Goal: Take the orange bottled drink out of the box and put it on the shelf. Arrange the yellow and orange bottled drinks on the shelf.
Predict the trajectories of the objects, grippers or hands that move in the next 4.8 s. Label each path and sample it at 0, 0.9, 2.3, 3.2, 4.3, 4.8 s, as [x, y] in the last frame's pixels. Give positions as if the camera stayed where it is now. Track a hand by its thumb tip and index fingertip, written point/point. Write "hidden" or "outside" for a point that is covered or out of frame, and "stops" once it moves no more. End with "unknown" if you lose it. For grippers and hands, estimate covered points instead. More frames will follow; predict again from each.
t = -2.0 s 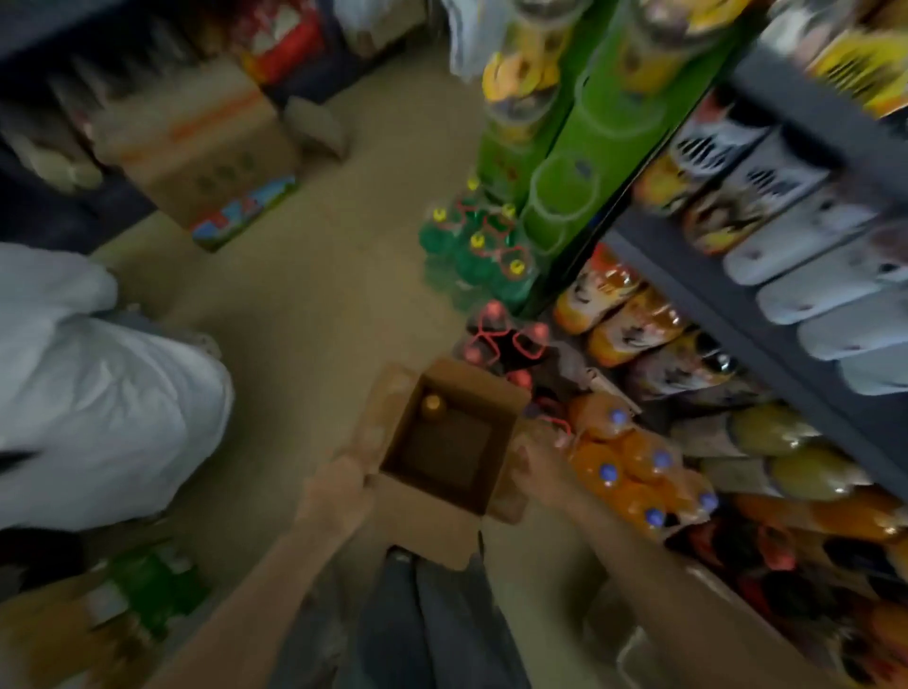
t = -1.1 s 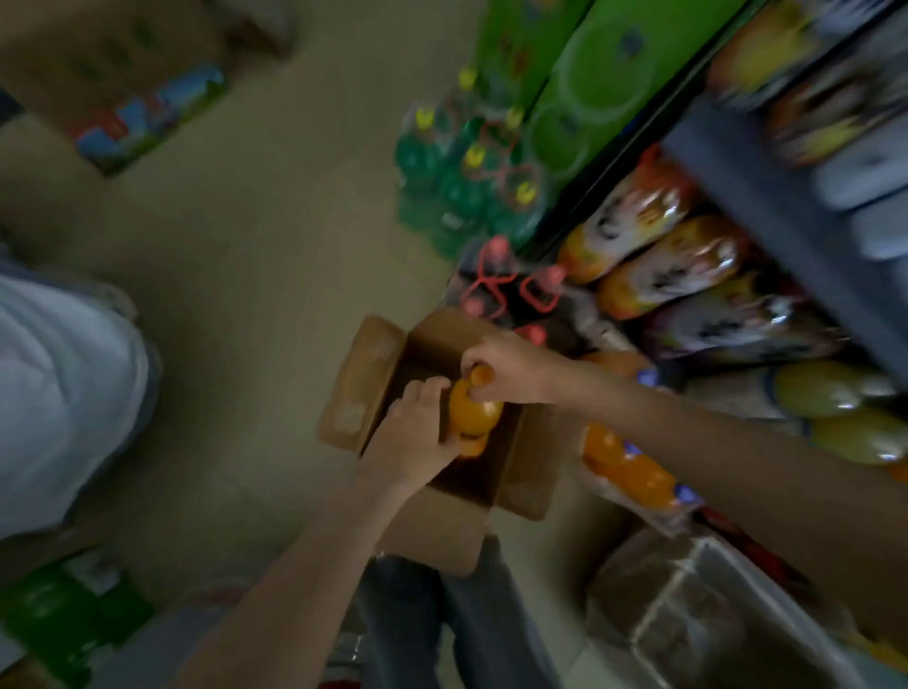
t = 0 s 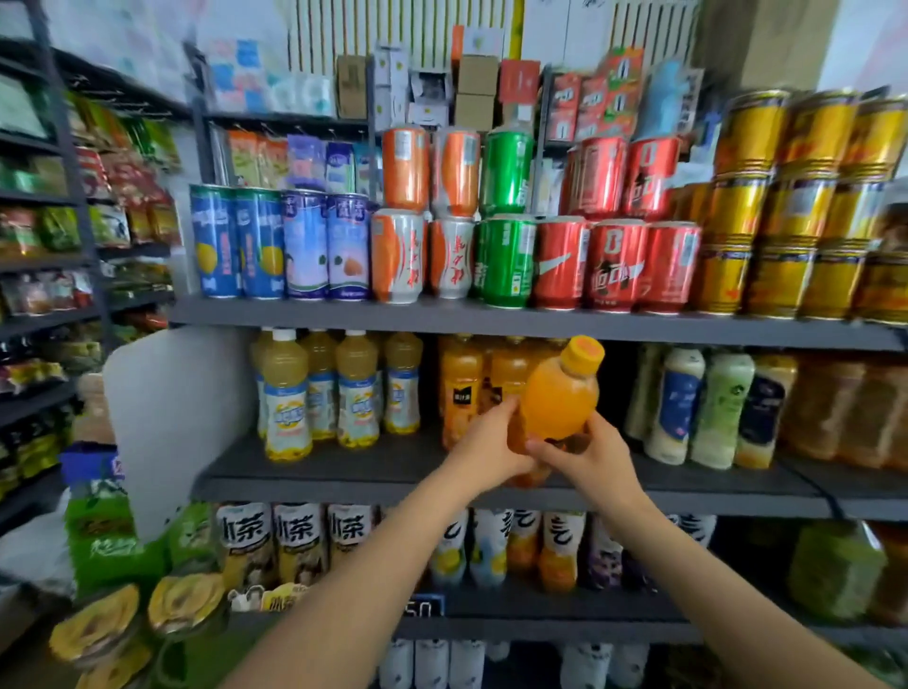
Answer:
orange juice bottle: [553, 406] [594, 401] [569, 403] stops
yellow drink bottle with white cap: [357, 391] [357, 391] [362, 388] [394, 393] stops
left hand: [543, 457]/[535, 397] [471, 393]/[446, 376] [284, 418]/[254, 397] [280, 415]/[248, 405] [275, 420]/[260, 395] [274, 425]/[242, 388]
right hand: [523, 442]/[547, 413] [580, 403]/[604, 376] [342, 405]/[373, 393] [301, 399]/[334, 368] [319, 405]/[342, 389] [314, 400]/[343, 384]

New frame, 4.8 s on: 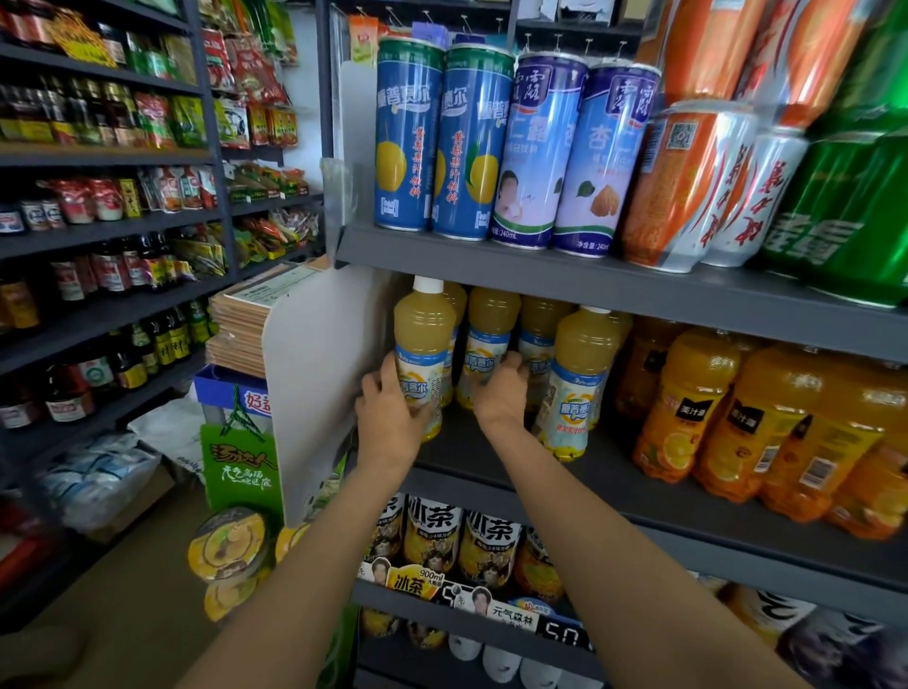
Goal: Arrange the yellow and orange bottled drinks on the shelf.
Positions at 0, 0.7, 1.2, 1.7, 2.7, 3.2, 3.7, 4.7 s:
yellow drink bottle with white cap: [576, 384] [576, 384] [576, 384] [575, 377] [491, 364] [489, 366] [491, 366] [481, 365]
yellow drink bottle with white cap: [614, 348] [614, 348] [614, 348] [614, 348] [614, 348] [614, 348] [581, 371] [542, 377]
left hand: [426, 403]/[389, 349] [426, 400]/[408, 346] [424, 408]/[395, 372] [430, 411]/[397, 366] [445, 410]/[405, 376] [461, 399]/[429, 373] [499, 398]/[460, 369] [485, 402]/[457, 374]
right hand: [468, 374]/[502, 357] [478, 376]/[508, 364] [483, 379]/[509, 360] [543, 404]/[585, 390] [464, 417]/[504, 386] [503, 389]/[542, 378] [550, 401]/[585, 392] [519, 417]/[544, 393]

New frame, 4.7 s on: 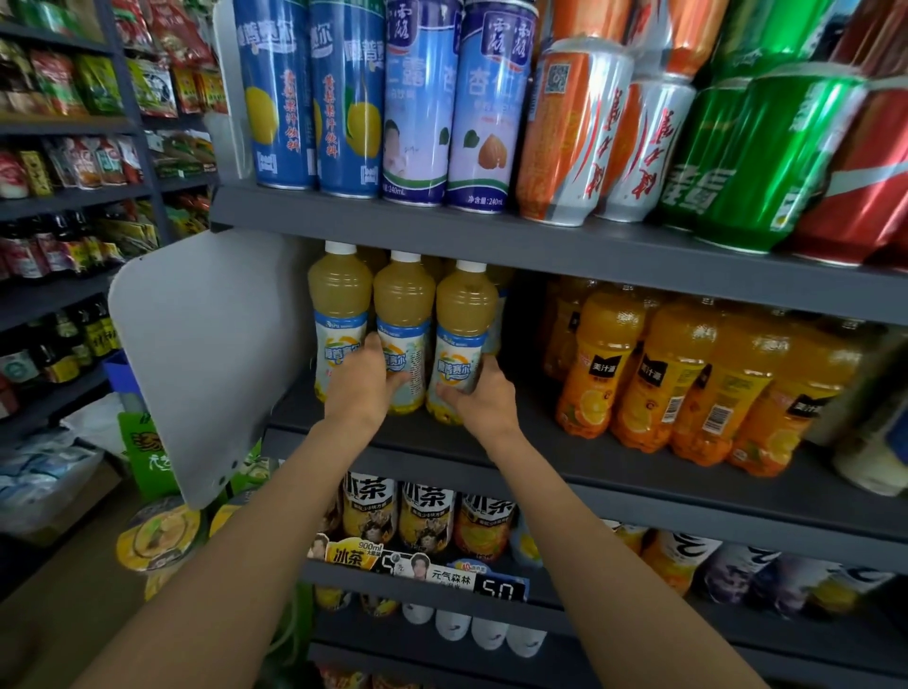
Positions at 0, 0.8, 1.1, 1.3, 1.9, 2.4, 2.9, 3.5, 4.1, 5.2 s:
yellow drink bottle with white cap: [463, 342] [462, 344] [462, 344] [462, 344] [462, 344] [470, 345] [532, 340] [514, 329] [497, 317] [497, 317]
yellow drink bottle with white cap: [462, 316] [462, 316] [462, 316] [462, 316] [462, 316] [462, 316] [462, 316] [462, 316] [464, 317] [531, 344]
yellow drink bottle with white cap: hidden [498, 302] [512, 331] [513, 331] [517, 329] [508, 325] [508, 325] hidden hidden hidden
left hand: [406, 370]/[378, 344] [468, 368]/[422, 355] [469, 372]/[423, 357] [469, 377]/[424, 362] [428, 396]/[398, 369] [418, 387]/[400, 361] [408, 368]/[374, 341] [419, 365]/[379, 339] stops
right hand: [440, 383]/[468, 359] [477, 323]/[495, 309] [499, 349]/[523, 329] [500, 351]/[521, 331] [495, 368]/[521, 347] [443, 393]/[475, 371] [505, 375]/[541, 363] [493, 359]/[521, 348] [445, 343]/[473, 335] [437, 332]/[461, 311]

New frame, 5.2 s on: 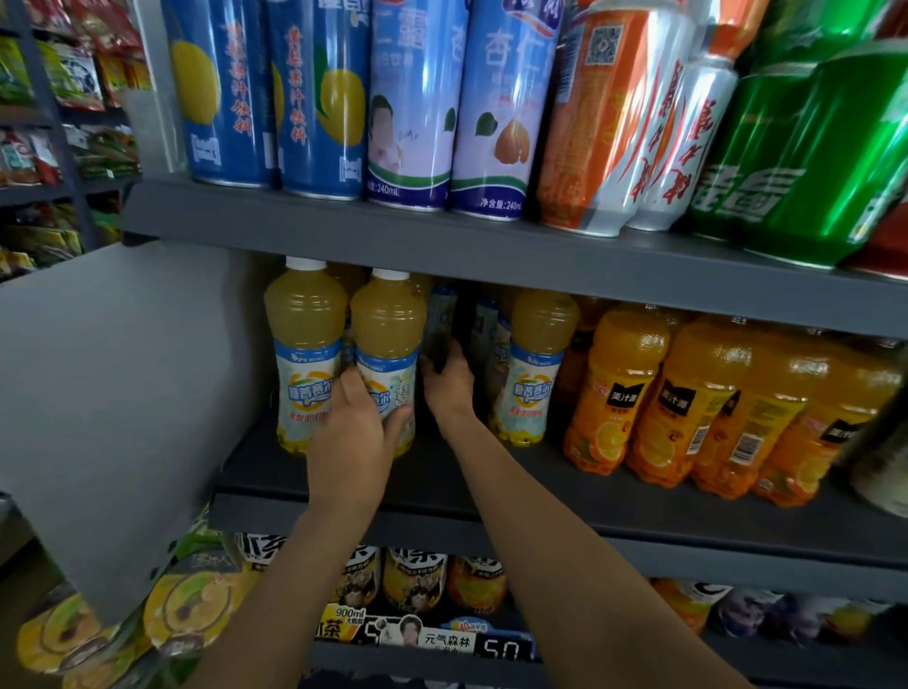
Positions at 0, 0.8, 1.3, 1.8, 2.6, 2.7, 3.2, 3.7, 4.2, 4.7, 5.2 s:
yellow drink bottle with white cap: [501, 348] [501, 348] [501, 348] [501, 348] [501, 348] [501, 348] [501, 348] [520, 348] [529, 353] [529, 373] [488, 376]
yellow drink bottle with white cap: [533, 368] [533, 368] [533, 368] [533, 368] [533, 371] [533, 370] [462, 355] stops
yellow drink bottle with white cap: [440, 321] [449, 318] [454, 332] [455, 330] [456, 335] [456, 335] hidden hidden hidden hidden hidden
right hand: [423, 357]/[448, 331] [443, 343]/[460, 332] [447, 367]/[472, 348] [437, 368]/[477, 346] [498, 408]/[559, 369] [497, 408]/[548, 377] [431, 389]/[472, 366] [490, 372]/[535, 353] [505, 380]/[535, 364] [498, 409]/[533, 394] [455, 421]/[496, 398]

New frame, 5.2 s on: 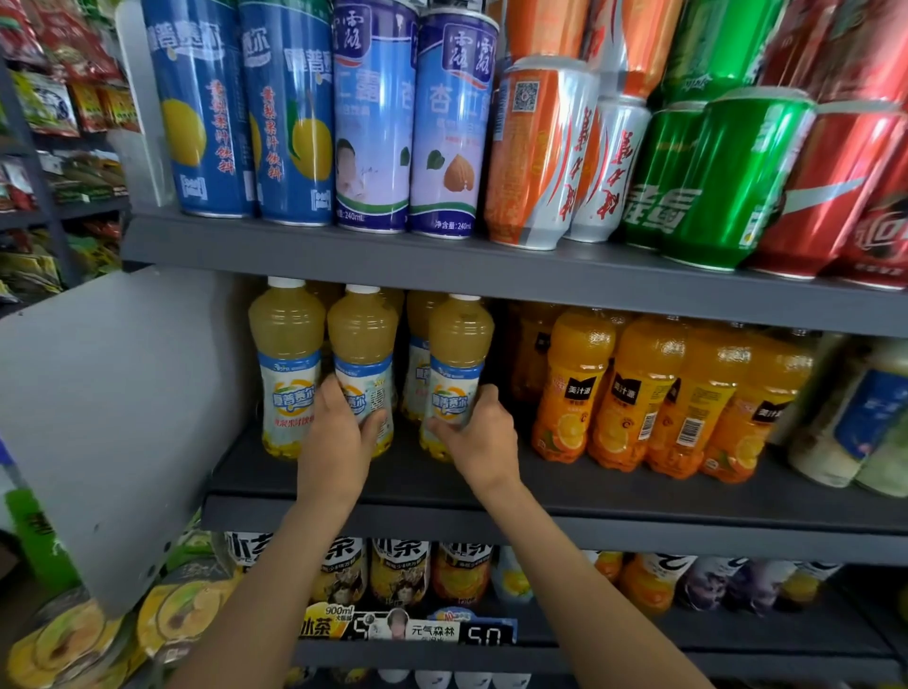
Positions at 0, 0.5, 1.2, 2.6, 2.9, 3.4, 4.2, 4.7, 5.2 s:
yellow drink bottle with white cap: [455, 376] [499, 359] [451, 375] [492, 372] stops
yellow drink bottle with white cap: [420, 358] [420, 358] [420, 358] [420, 358] [420, 358] [420, 358] [420, 358] [425, 365] [358, 401]
left hand: [380, 408]/[344, 378] [380, 404]/[339, 371] [382, 407]/[343, 370] [433, 415]/[403, 380] [432, 416]/[404, 381] [439, 420]/[410, 389] [385, 408]/[331, 370] [376, 403]/[334, 380] [394, 417]/[351, 385]
right hand: [429, 420]/[466, 398] [475, 388]/[508, 374] [425, 418]/[459, 397] [459, 392]/[493, 366] [468, 389]/[495, 369] [465, 396]/[491, 373] [422, 399]/[455, 358] [417, 387]/[440, 370] [369, 448]/[380, 404]

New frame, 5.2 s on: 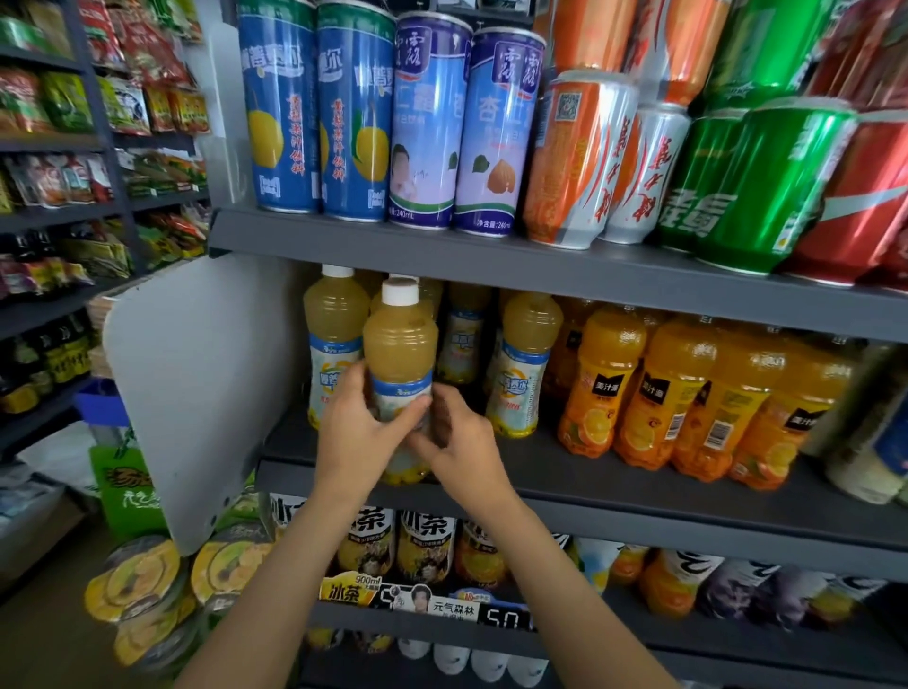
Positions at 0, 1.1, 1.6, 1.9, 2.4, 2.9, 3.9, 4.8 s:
yellow drink bottle with white cap: [522, 365] [522, 365] [524, 362] [523, 363] [522, 369] [524, 365] [452, 387] [532, 386]
yellow drink bottle with white cap: [400, 381] [374, 381] [381, 387] [443, 380] [467, 370] [468, 362] [483, 352] [483, 352]
left hand: [430, 399]/[392, 369] [410, 401]/[379, 364] [405, 405]/[384, 368] [464, 393]/[437, 359] [478, 409]/[446, 382] [468, 406]/[440, 390] [477, 402]/[451, 367] [539, 398]/[497, 362]
right hand: [406, 427]/[417, 388] [445, 358]/[475, 354] [496, 378]/[548, 345] [501, 393]/[533, 381] [502, 397]/[532, 385] [501, 396]/[534, 382] [497, 377]/[523, 364] [512, 424]/[533, 392]

